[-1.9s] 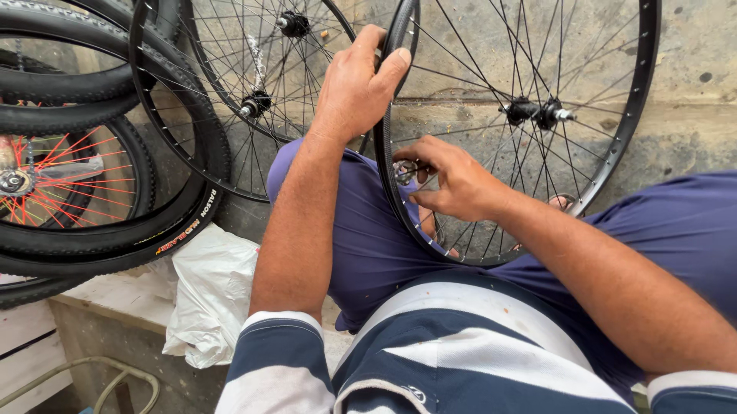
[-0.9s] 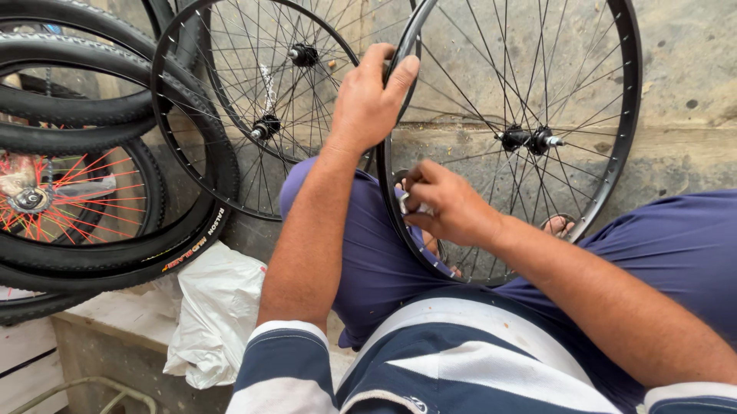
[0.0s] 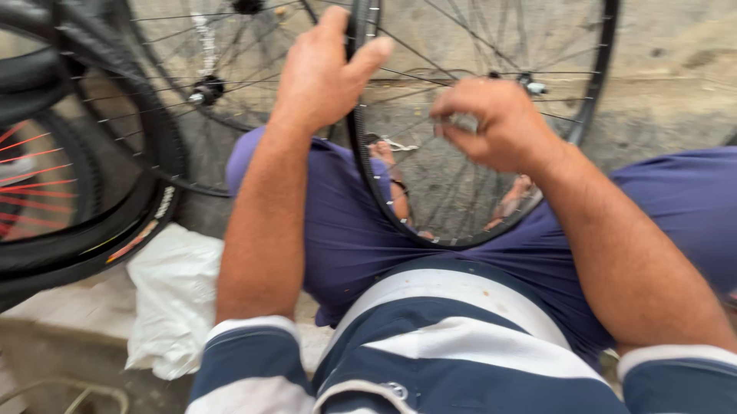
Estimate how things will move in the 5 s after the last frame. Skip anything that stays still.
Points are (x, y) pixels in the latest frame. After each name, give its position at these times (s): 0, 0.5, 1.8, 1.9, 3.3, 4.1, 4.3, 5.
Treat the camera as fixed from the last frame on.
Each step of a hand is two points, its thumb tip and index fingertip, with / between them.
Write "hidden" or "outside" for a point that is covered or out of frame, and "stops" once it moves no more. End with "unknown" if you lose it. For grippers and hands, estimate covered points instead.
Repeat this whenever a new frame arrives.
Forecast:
black spoked bicycle wheel: (504, 80) (465, 49) (442, 24) (446, 31) (496, 92) stops
round silver spoke wrench: (461, 121) (489, 150) (550, 118) (575, 80) (389, 146) (372, 159) stops
left hand: (382, 41)/(349, 36) outside outside (318, 1)/(302, 6) (370, 25)/(352, 70) (365, 29)/(347, 74) stops
right hand: (441, 128)/(437, 117) (555, 84)/(563, 76) (532, 113)/(557, 101) (558, 58)/(584, 57) (392, 164)/(393, 144) (377, 179)/(371, 161) (382, 168)/(378, 140) (383, 173)/(382, 137)

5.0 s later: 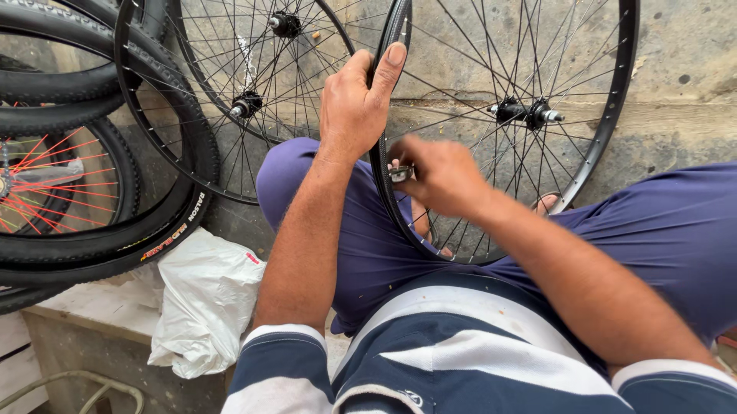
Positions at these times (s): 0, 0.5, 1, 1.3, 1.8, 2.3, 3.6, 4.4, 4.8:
round silver spoke wrench: (400, 173) (401, 170) (398, 170) (399, 171) (425, 231) (410, 195) (405, 197) stops
left hand: (399, 51)/(375, 92) (402, 52)/(374, 93) (401, 51)/(374, 92) (401, 50)/(374, 89) (391, 39)/(376, 42) (389, 51)/(373, 58) (394, 45)/(384, 37) (394, 47)/(383, 41) (394, 48)/(382, 43)
right hand: (406, 186)/(406, 152) (399, 191)/(394, 159) (410, 198)/(391, 157) (401, 182)/(392, 167) (425, 243)/(420, 231) (405, 205)/(398, 192) (410, 207)/(397, 179) (416, 215)/(397, 181) (407, 217)/(409, 200)

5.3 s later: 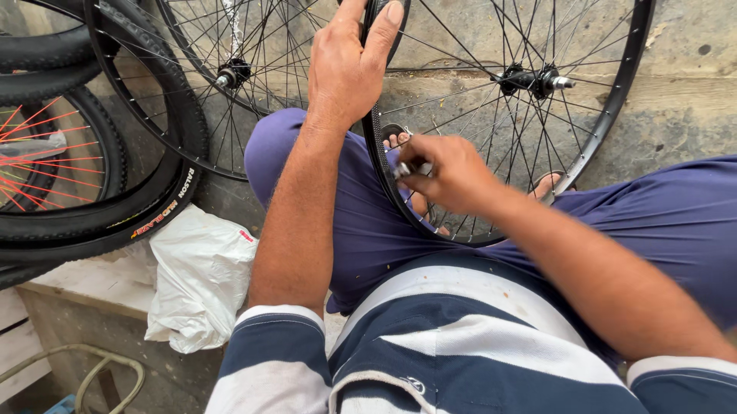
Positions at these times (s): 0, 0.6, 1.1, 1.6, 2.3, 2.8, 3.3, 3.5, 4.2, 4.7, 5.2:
round silver spoke wrench: (404, 170) (406, 174) (411, 184) (425, 166) (402, 166) (402, 163) (400, 161) (402, 163) (401, 165) (404, 178) (417, 155)
left hand: (395, 7)/(383, 2) (397, 7)/(383, 1) outside (398, 7)/outside (395, 10)/(383, 4) (394, 11)/outside (396, 10)/outside (396, 9)/outside (397, 10)/outside (398, 2)/outside (390, 5)/outside
right hand: (406, 183)/(396, 161) (407, 197)/(393, 167) (413, 195)/(409, 183) (436, 190)/(433, 172) (405, 175)/(401, 148) (404, 179)/(399, 150) (399, 187)/(398, 163) (407, 175)/(401, 146) (406, 176)/(400, 145) (412, 197)/(402, 183) (421, 174)/(415, 157)

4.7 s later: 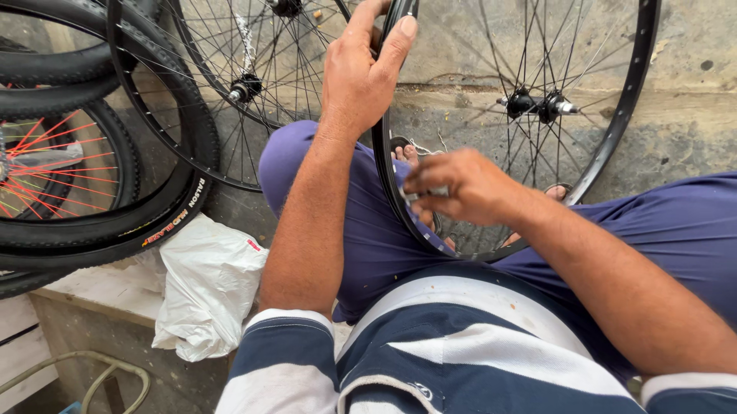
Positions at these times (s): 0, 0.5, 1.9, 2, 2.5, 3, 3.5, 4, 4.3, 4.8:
round silver spoke wrench: (411, 190) (423, 168) (407, 181) (410, 176) (412, 177) (410, 176) (411, 178) (414, 191) (432, 198) (406, 171)
right hand: (418, 209)/(409, 195) (428, 186)/(421, 170) (418, 180)/(416, 164) (413, 196)/(414, 177) (420, 196)/(401, 165) (416, 198)/(413, 175) (415, 193)/(399, 164) (422, 207)/(418, 199) (437, 209)/(431, 197) (407, 180)/(404, 169)

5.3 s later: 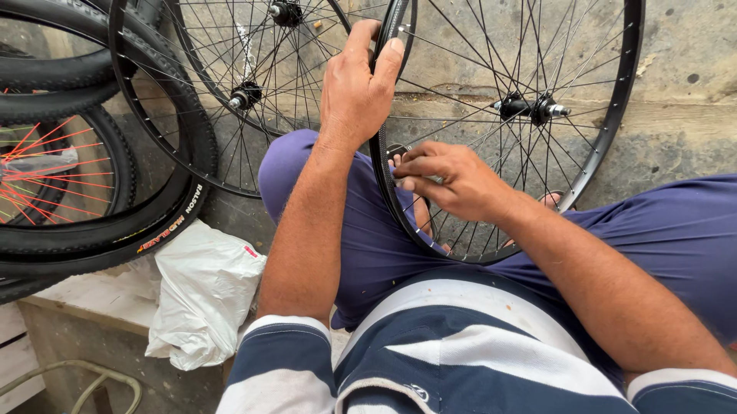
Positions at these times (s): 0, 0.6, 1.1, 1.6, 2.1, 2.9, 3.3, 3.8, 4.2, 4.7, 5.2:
round silver spoke wrench: (401, 178) (405, 180) (405, 186) (405, 185) (408, 180) (407, 183) (409, 200) (405, 172) (401, 174) (409, 175) (408, 182)
left hand: (397, 41)/(382, 28) (398, 42)/(384, 28) (401, 43)/(386, 26) (406, 46)/(389, 23) (406, 48)/(389, 25) (406, 45)/(390, 23) (404, 32)/(391, 26) (390, 61)/(372, 78) (391, 62)/(378, 77) (398, 62)/(379, 82) (398, 62)/(379, 80)
right hand: (409, 188)/(401, 174) (406, 193)/(404, 173) (414, 192)/(405, 164) (412, 190)/(401, 163) (411, 206)/(411, 184) (413, 195)/(411, 177) (417, 223)/(419, 206) (411, 187)/(413, 171) (405, 173)/(398, 166) (417, 170)/(405, 166) (413, 192)/(401, 157)

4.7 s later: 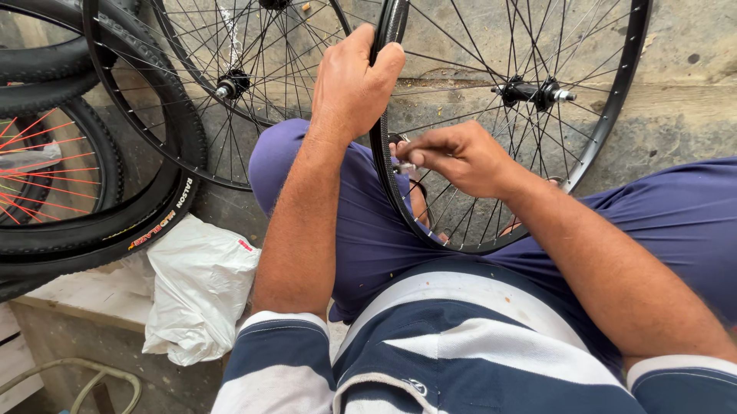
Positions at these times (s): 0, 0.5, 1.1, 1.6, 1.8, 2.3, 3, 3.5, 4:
round silver spoke wrench: (403, 164) (402, 171) (400, 163) (403, 170) (402, 165) (404, 167) (405, 169) (404, 164) (424, 187)
left hand: (390, 46)/(370, 67) (390, 46)/(370, 66) (391, 43)/(373, 63) (393, 43)/(374, 63) (394, 44)/(376, 64) (400, 48)/(388, 56) (404, 31)/(382, 59) (401, 30)/(381, 58) (391, 28)/(372, 42)
right hand: (410, 159)/(398, 155) (407, 181)/(394, 145) (405, 180)/(396, 154) (404, 171)/(393, 149) (407, 175)/(396, 152) (413, 169)/(402, 143) (413, 168)/(404, 145) (408, 179)/(409, 163) (428, 204)/(427, 190)

